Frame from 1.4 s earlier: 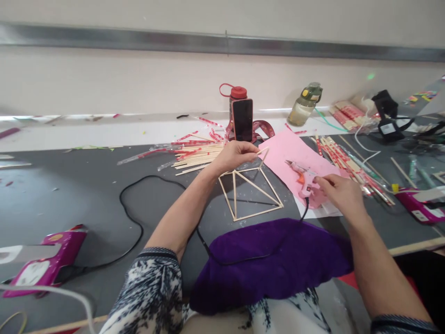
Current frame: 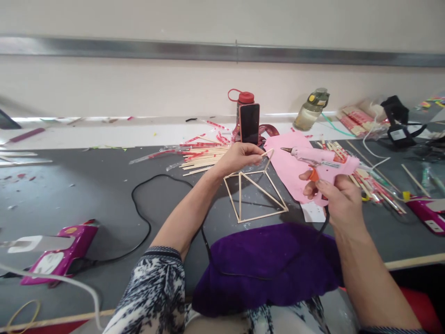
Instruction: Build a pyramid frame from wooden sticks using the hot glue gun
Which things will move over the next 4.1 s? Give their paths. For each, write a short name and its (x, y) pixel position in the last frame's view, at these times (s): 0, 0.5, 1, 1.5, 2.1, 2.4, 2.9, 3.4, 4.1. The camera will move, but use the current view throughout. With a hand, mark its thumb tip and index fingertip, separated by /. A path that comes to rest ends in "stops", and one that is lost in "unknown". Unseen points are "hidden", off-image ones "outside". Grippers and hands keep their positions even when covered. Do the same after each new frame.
pink hot glue gun: (318, 163) (314, 165) (312, 165) (311, 164) (310, 163) (312, 162) (337, 154) (306, 181) hidden
right hand: (316, 182)/(315, 183) (310, 182)/(301, 184) (307, 180)/(301, 187) (306, 178)/(300, 183) (304, 177)/(297, 181) (307, 177)/(305, 186) (341, 166)/(329, 162) (315, 183)/(322, 187) (273, 158)/(268, 154)

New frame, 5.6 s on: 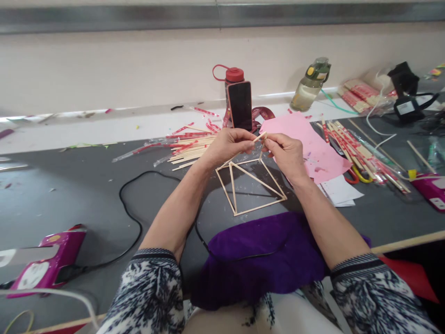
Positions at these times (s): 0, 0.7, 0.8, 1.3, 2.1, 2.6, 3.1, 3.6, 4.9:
left hand: (255, 146)/(259, 144) (255, 146)/(259, 144) (255, 146)/(259, 144) (255, 146)/(259, 144) (255, 146)/(260, 144) (256, 146)/(259, 144) (256, 146)/(259, 144) (255, 147)/(260, 144) (213, 105)/(213, 109)
right hand: (266, 142)/(260, 139) (266, 141)/(260, 138) (266, 141)/(260, 139) (266, 141)/(260, 138) (266, 142)/(259, 139) (266, 141)/(259, 139) (266, 142)/(259, 140) (266, 142)/(260, 140) (283, 138)/(281, 130)

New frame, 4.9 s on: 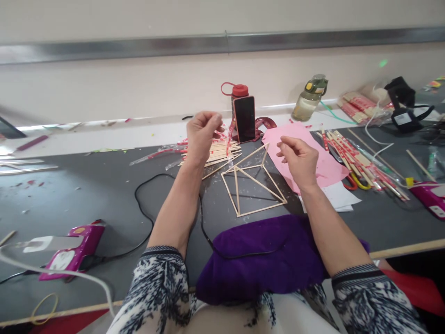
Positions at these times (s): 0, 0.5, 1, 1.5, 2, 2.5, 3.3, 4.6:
left hand: (221, 117)/(221, 120) (219, 147)/(214, 158) (218, 175)/(224, 169) (220, 178)/(226, 171) (221, 177)/(227, 172) stops
right hand: (282, 145)/(281, 139) (294, 156)/(287, 151) (291, 207)/(287, 202) (287, 202)/(282, 198) (285, 200)/(282, 198) stops

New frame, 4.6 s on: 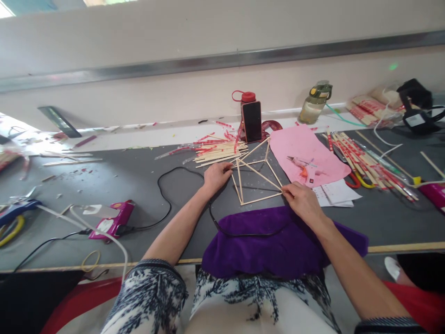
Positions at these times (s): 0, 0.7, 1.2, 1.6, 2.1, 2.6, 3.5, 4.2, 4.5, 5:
left hand: (231, 171)/(233, 165) (230, 171)/(232, 165) (226, 168)/(231, 164) (229, 170)/(232, 164) (231, 169)/(233, 163) (232, 170)/(233, 164) (241, 206)/(241, 196) (243, 206)/(244, 202) stops
right hand: (285, 191)/(282, 192) (285, 192)/(282, 191) (286, 193)/(283, 191) (286, 193)/(283, 191) (286, 192)/(283, 190) (287, 193)/(283, 190) (266, 200)/(262, 199) (242, 192)/(242, 193) (244, 194)/(243, 195) (245, 195)/(243, 198)

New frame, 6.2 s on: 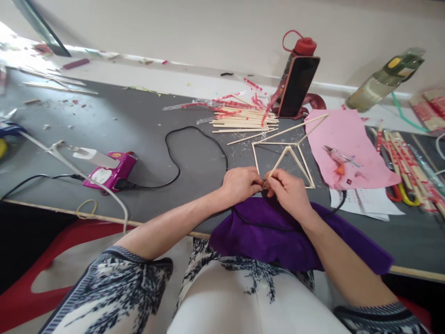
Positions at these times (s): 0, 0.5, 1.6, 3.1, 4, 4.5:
left hand: (261, 186)/(263, 187) (260, 189)/(262, 185) (261, 185)/(262, 184) (271, 185)/(272, 172) (248, 142)/(256, 139) (255, 146)/(258, 140)
right hand: (270, 180)/(265, 182) (269, 180)/(265, 181) (271, 175)/(268, 175) (324, 191)/(319, 185) (315, 186)/(308, 181) (314, 186)/(307, 182)

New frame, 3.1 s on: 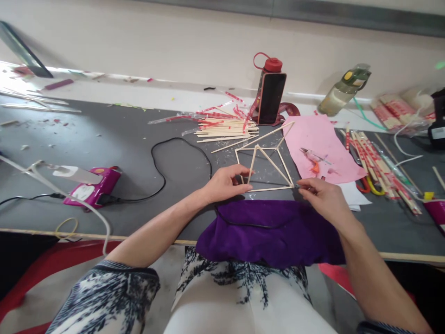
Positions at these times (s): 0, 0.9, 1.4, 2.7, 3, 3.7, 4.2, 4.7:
left hand: (251, 187)/(253, 176) (230, 149)/(239, 146) (238, 153)/(240, 147) (239, 192)/(242, 186) (240, 192)/(242, 188) (241, 191)/(242, 189) (241, 190)/(241, 189) (234, 190)/(235, 190)
right hand: (302, 190)/(297, 184) (294, 186)/(288, 181) (293, 185)/(288, 182) (290, 187)/(286, 182) (290, 187)/(287, 181) (290, 186)/(287, 185) (289, 186)/(286, 185) (285, 190)/(282, 188)

